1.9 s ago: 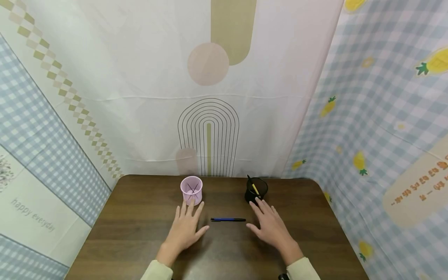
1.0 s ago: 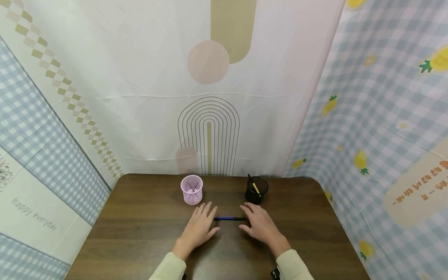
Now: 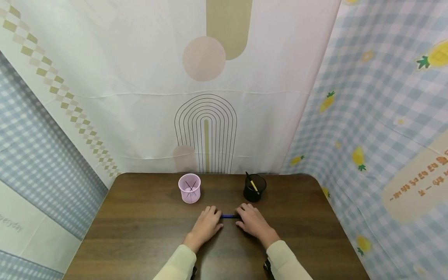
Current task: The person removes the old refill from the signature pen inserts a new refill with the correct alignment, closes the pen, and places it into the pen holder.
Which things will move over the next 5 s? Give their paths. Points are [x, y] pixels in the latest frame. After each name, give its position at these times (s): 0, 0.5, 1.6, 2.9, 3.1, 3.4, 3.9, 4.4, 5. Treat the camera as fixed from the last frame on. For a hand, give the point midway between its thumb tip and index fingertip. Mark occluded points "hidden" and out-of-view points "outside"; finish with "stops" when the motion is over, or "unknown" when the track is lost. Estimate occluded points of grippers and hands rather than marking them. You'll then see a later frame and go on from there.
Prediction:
blue pen barrel: [225, 216] [226, 216] [227, 216] [231, 203] [232, 201] [232, 199] [233, 198] stops
black pen grip with refill: [237, 216] [237, 216] [237, 216] [243, 203] [244, 201] [245, 200] [247, 198] stops
left hand: [223, 219] [222, 219] [223, 215] [227, 202] [227, 200] [228, 198] [229, 196] stops
right hand: [237, 217] [238, 217] [239, 215] [244, 204] [245, 202] [246, 200] [247, 200] stops

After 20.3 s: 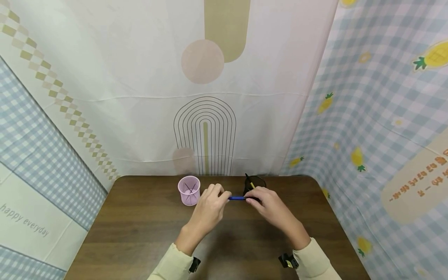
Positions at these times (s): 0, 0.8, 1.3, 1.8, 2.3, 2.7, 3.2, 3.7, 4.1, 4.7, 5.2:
blue pen barrel: [234, 198] [234, 197] [235, 198] [236, 199] [234, 197] [232, 197] [230, 196] [227, 196] [224, 196] [222, 204] [223, 213]
left hand: [230, 197] [230, 197] [231, 197] [232, 197] [231, 197] [229, 197] [227, 196] [223, 195] [221, 196] [219, 204] [220, 214]
right hand: [247, 199] [249, 199] [249, 201] [248, 200] [250, 199] [251, 198] [252, 197] stops

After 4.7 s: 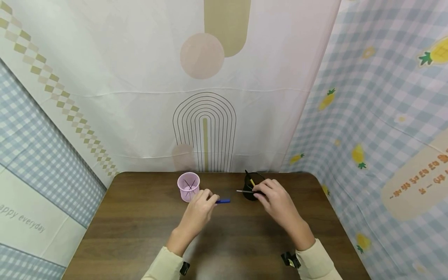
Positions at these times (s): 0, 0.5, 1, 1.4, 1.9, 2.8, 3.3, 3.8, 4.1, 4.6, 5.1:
blue pen barrel: [221, 201] [222, 210] [225, 227] [224, 237] [223, 241] [223, 241] [220, 240] stops
left hand: [219, 201] [219, 211] [222, 227] [221, 234] [221, 239] [222, 240] [220, 224] [220, 201] [223, 191] [233, 185] [243, 190]

